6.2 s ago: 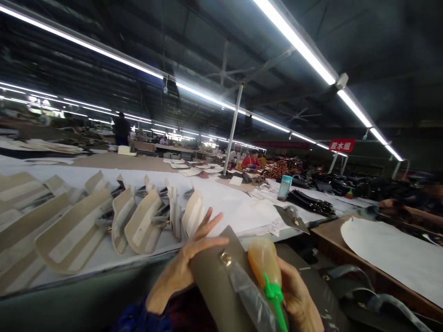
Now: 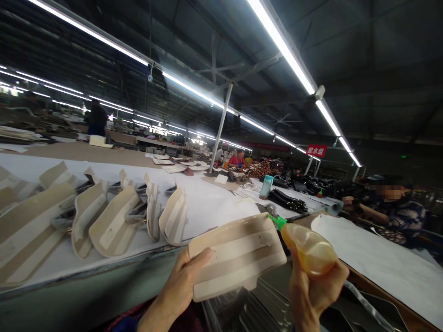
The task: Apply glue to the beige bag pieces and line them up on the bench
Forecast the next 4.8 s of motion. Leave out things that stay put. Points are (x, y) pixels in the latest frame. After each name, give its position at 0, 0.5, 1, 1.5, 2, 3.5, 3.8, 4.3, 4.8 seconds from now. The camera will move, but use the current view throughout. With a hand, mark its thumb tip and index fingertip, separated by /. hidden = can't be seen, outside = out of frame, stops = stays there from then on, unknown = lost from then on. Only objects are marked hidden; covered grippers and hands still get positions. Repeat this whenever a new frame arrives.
amber glue bottle with green nozzle: (308, 248) (292, 250) (302, 246) (305, 249) (286, 244) (299, 244) (301, 246) (297, 245) (246, 267)
beige bag piece with taupe face: (237, 256) (233, 254) (234, 254) (234, 253) (229, 253) (231, 252) (231, 252) (231, 252) (225, 254)
left hand: (214, 247)/(214, 232) (213, 245)/(213, 230) (212, 245)/(213, 231) (212, 245)/(212, 230) (210, 245)/(210, 235) (210, 244)/(212, 239) (209, 244)/(210, 240) (209, 245)/(209, 243) (214, 246)/(215, 241)
right hand: (288, 245)/(316, 251) (280, 249)/(302, 252) (286, 243)/(311, 247) (288, 244)/(316, 250) (274, 244)/(296, 242) (284, 241)/(305, 245) (283, 242)/(311, 249) (283, 240)/(307, 243) (244, 278)/(257, 257)

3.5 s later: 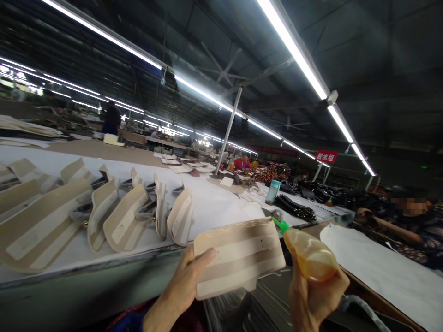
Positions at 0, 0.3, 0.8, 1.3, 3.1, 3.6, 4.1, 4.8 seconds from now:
amber glue bottle with green nozzle: (310, 255) (312, 257) (308, 255) (254, 273) (340, 262) hidden hidden (343, 259)
beige bag piece with taupe face: (239, 257) (239, 257) (239, 257) (233, 258) hidden (208, 198) stops
beige bag piece with taupe face: hidden hidden hidden hidden hidden (290, 289) (290, 289) (291, 275)
right hand: (293, 250)/(316, 255) (293, 251)/(323, 260) (293, 249)/(318, 254) (252, 285)/(266, 264) (348, 265)/(345, 264) unknown

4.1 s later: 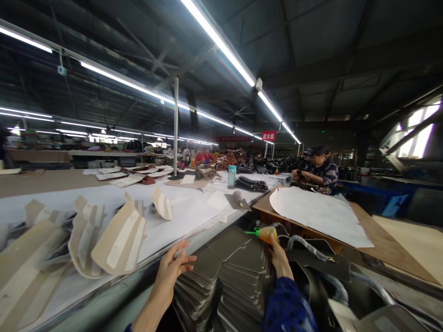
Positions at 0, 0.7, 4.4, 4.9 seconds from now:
amber glue bottle with green nozzle: hidden (281, 214) hidden (238, 234)
beige bag piece with taupe face: (249, 256) (249, 244) (208, 244) (210, 247)
left hand: (188, 247)/(187, 242) (204, 254)/(202, 237) (176, 253)/(184, 243) (175, 254)/(179, 244)

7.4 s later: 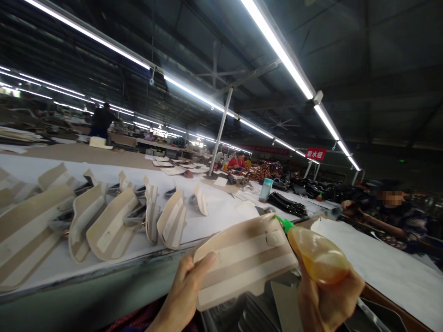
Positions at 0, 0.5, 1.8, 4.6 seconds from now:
amber glue bottle with green nozzle: (317, 255) (314, 253) (253, 276) hidden
beige bag piece with taupe face: (244, 259) (244, 258) (240, 254) (199, 238)
left hand: (216, 251)/(221, 241) (216, 249)/(220, 240) (219, 250)/(222, 246) (206, 248)/(200, 241)
right hand: (296, 254)/(322, 259) (297, 250)/(323, 255) (257, 291)/(262, 265) unknown

